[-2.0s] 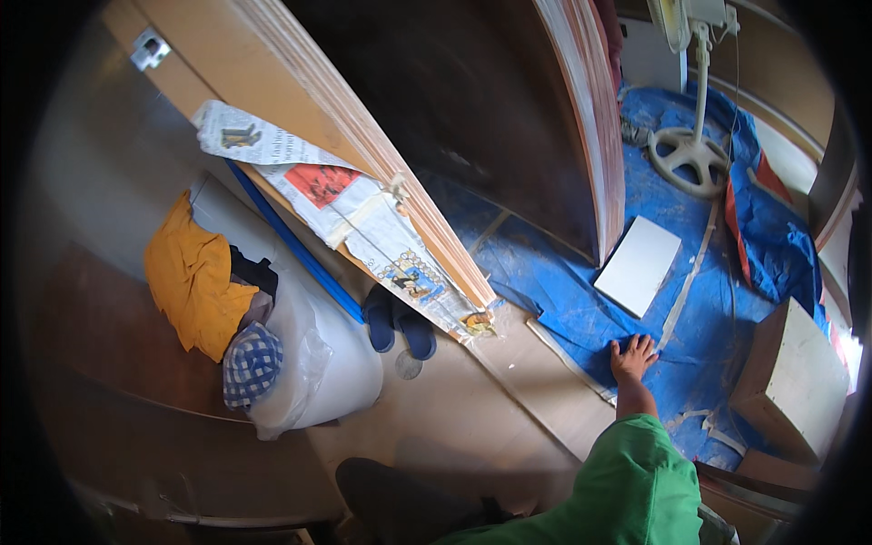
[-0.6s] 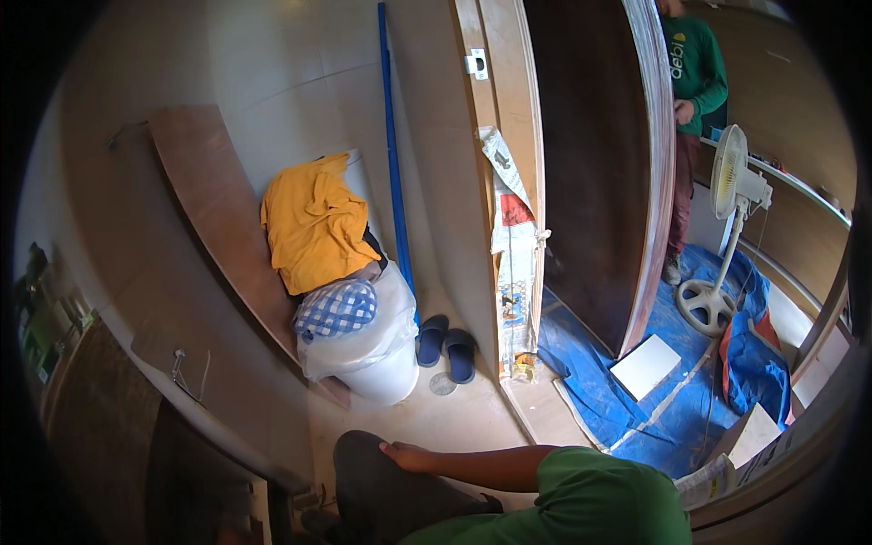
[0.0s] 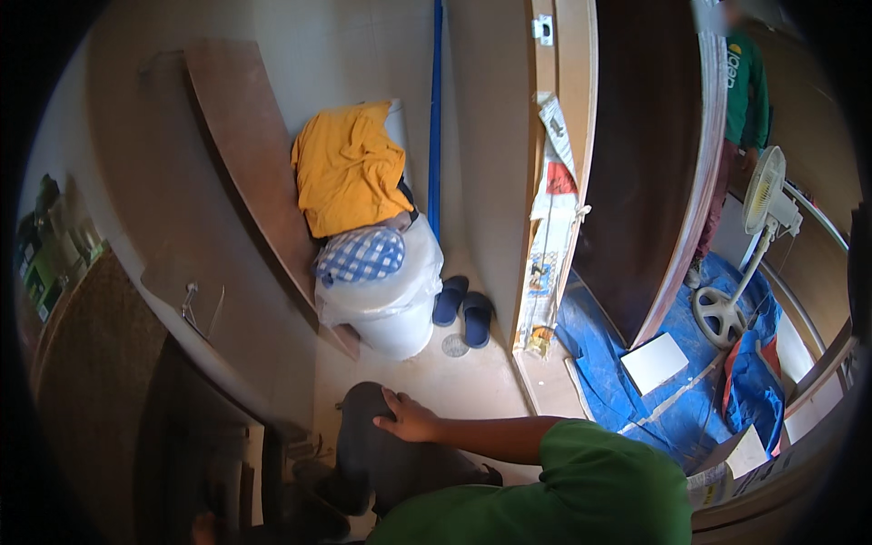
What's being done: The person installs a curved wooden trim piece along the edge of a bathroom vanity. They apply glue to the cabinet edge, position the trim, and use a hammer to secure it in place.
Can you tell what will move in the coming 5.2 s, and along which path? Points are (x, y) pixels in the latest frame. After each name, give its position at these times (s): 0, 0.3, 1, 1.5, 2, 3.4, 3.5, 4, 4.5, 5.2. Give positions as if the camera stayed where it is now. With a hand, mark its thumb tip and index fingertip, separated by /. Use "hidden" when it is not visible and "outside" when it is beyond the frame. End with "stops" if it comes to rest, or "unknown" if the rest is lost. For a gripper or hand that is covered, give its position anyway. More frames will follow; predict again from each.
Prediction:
left hand: (206, 507)/(219, 519) (222, 514)/(232, 514) (222, 520)/(232, 527) (227, 522)/(240, 532) (246, 540)/outside (208, 527)/(205, 518) outside/(213, 542) outside (176, 521)/(153, 498) unknown
right hand: (376, 421)/(385, 389) (377, 428)/(373, 394) (400, 419)/(403, 390) (386, 380)/(392, 365) (371, 407)/(381, 385) (365, 410)/(384, 396) (365, 409)/(383, 393) (361, 405)/(377, 387) (358, 404)/(373, 382) (350, 396)/(365, 370)

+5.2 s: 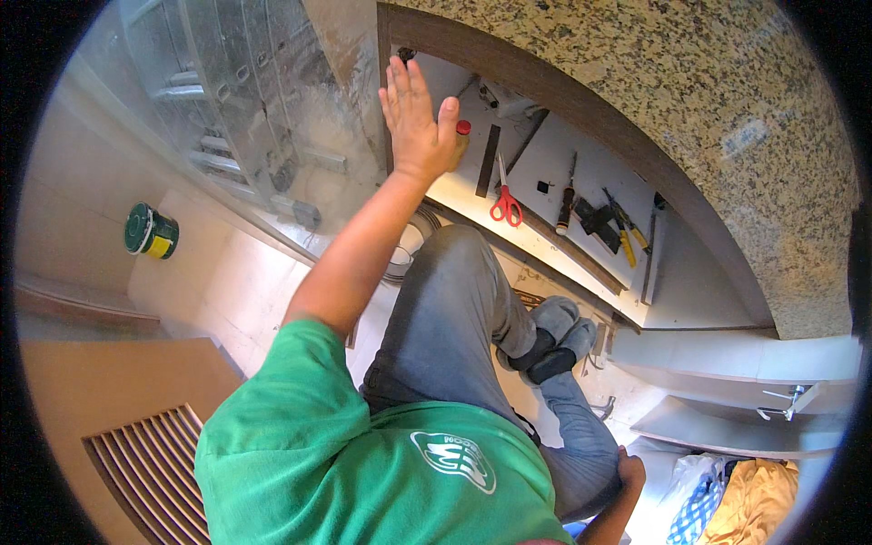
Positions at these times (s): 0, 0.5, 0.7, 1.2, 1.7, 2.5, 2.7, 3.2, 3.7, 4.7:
black and yellow utility knife: (529, 298) (529, 298) (529, 298) (529, 298) (529, 298) (529, 298) (522, 300) (538, 289) (624, 371) (609, 366)
left hand: (453, 97)/(424, 64) (504, 96)/(506, 102) (518, 94)/(518, 108) (509, 95)/(501, 121) (521, 256)/(525, 245) (508, 298)/(506, 291) (504, 299)/(499, 294) (492, 285)/(496, 278) (574, 394)/(567, 362) (612, 356)/(606, 347)
right hand: (622, 446)/(629, 463) (623, 447)/(628, 465) (622, 447)/(627, 465) (621, 447)/(626, 466) (619, 450)/(624, 468) (614, 467)/(621, 472) (611, 466)/(618, 471) (614, 466)/(624, 469) (606, 370)/(599, 356) (588, 372)/(574, 369)

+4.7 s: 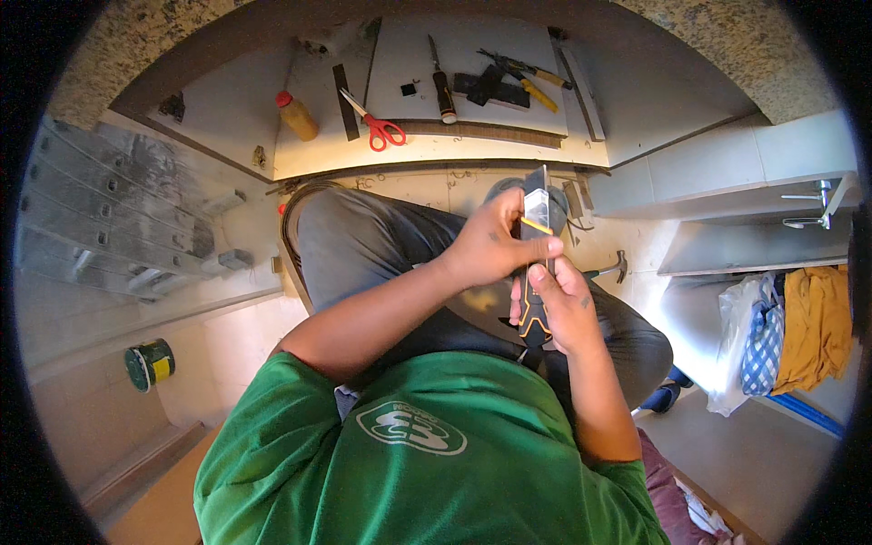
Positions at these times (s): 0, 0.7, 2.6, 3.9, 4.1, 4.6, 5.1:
black and yellow utility knife: (535, 259) (521, 268) (411, 89) (393, 66) stops
left hand: (556, 232)/(545, 224) (535, 219)/(520, 234) (420, 91)/(407, 106) (342, 220)/(334, 191) (277, 184)/(280, 141) unknown
right hand: (534, 266)/(522, 267) (515, 276)/(508, 276) (554, 287)/(561, 270) (614, 282)/(626, 277) (603, 286)/(618, 273) (606, 277)/(615, 279) (625, 258)/(631, 253)

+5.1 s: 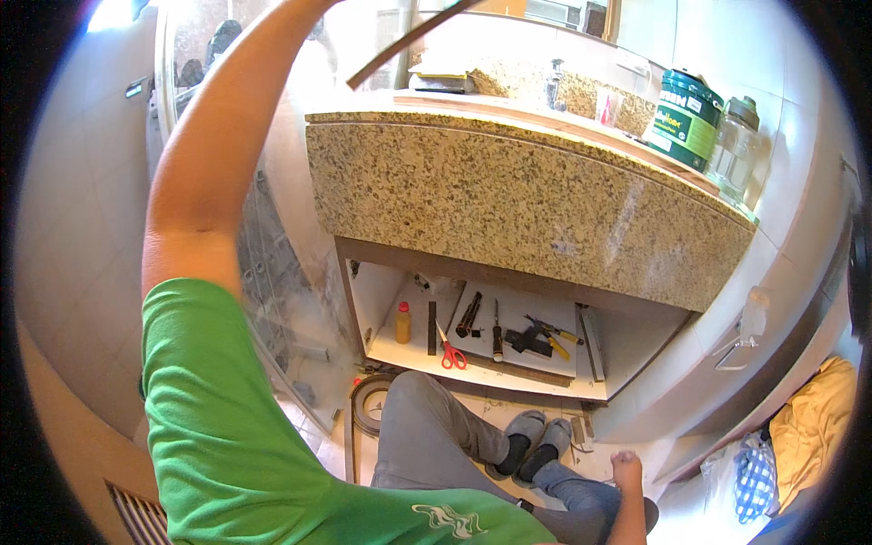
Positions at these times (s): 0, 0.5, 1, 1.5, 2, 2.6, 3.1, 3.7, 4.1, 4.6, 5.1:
long brown wood trim strip: (411, 37) (763, 125) (672, 343) (558, 454) (573, 461) (581, 458) (537, 493) (544, 496) (558, 490) (516, 444) (539, 419)
left hand: outside (699, 51)/(726, 33) (608, 393)/(620, 398) (434, 382)/(448, 375) (405, 386)/(412, 374) (406, 412)/(417, 395) (656, 382)/(664, 364) (611, 395)/(583, 404) (507, 436)/(512, 419) (380, 380)/(355, 365) (409, 375)/(417, 371)
right hand: (613, 459)/(620, 456) (803, 342)/(761, 292) (677, 403)/(676, 396) (665, 454)/(666, 451) (700, 458)/(696, 449) (703, 444)/(701, 433) (651, 422)/(640, 411) (666, 430)/(658, 418) (728, 444)/(721, 430) (738, 424)/(728, 409) (761, 396)/(751, 385)

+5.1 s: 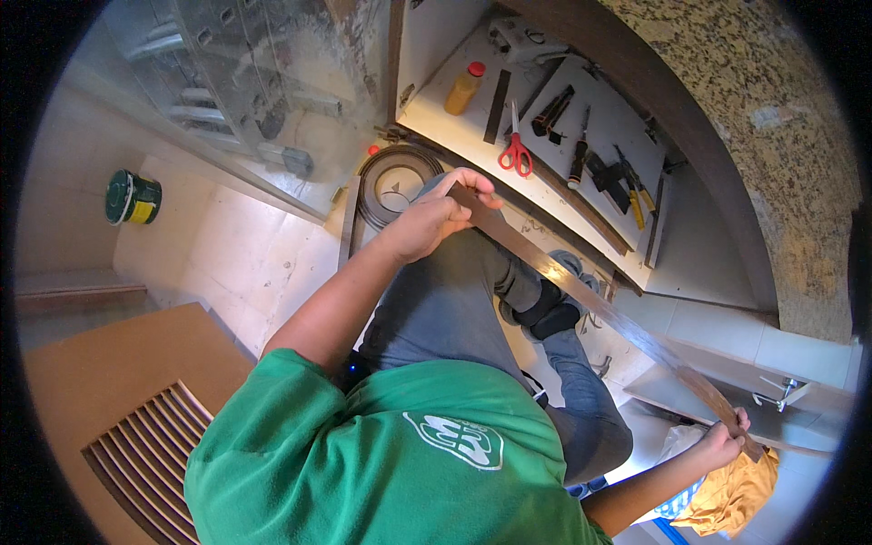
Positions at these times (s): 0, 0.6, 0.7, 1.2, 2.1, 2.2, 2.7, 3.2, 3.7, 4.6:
long brown wood trim strip: (597, 304) (586, 266) (586, 266) (587, 255) (581, 249) (578, 248) (573, 283) (557, 272) (527, 305) (536, 267)
left hand: (473, 197)/(484, 188) (407, 142)/(450, 125) (408, 143)/(450, 127) (432, 102)/(451, 94) (420, 88)/(448, 90) (431, 95)/(454, 88) (453, 155)/(479, 146) (428, 134)/(455, 119) (399, 165)/(417, 159) (423, 104)/(440, 103)
right hand: (745, 438)/(748, 420) (727, 439)/(728, 421) (725, 439)/(726, 422) (720, 429)/(721, 418) (707, 426)/(709, 411) (708, 425)/(709, 409) (718, 427)/(720, 411) (696, 421)/(698, 414) (679, 437)/(673, 423) (680, 418)/(674, 406)

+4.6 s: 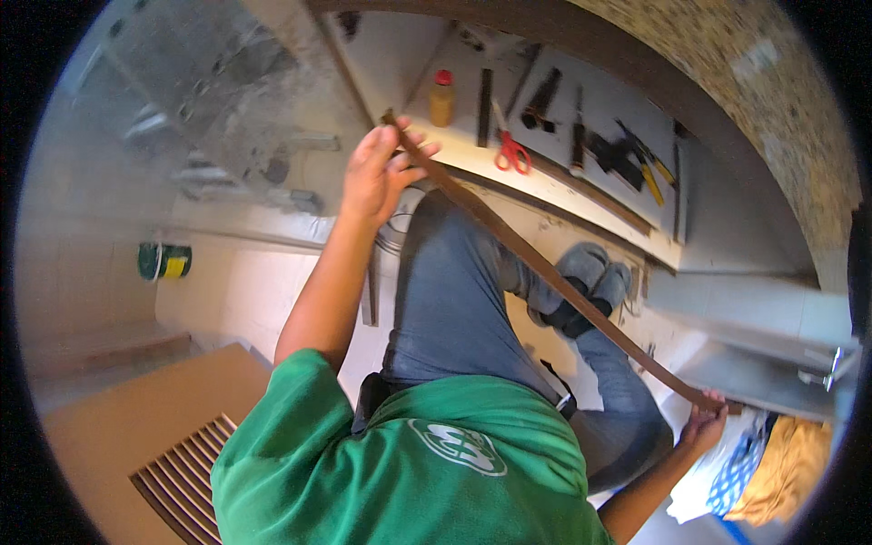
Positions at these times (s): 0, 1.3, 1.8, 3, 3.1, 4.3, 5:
long brown wood trim strip: (542, 268) (588, 92) (588, 92) (594, 94) (594, 94) (631, 119) (632, 118)
left hand: (385, 131)/(406, 124) (336, 15)/outside (335, 12)/outside (341, 15)/outside (341, 14)/outside (392, 15)/outside (391, 13)/outside
right hand: (727, 405)/(721, 392) (796, 309)/(788, 295) stops

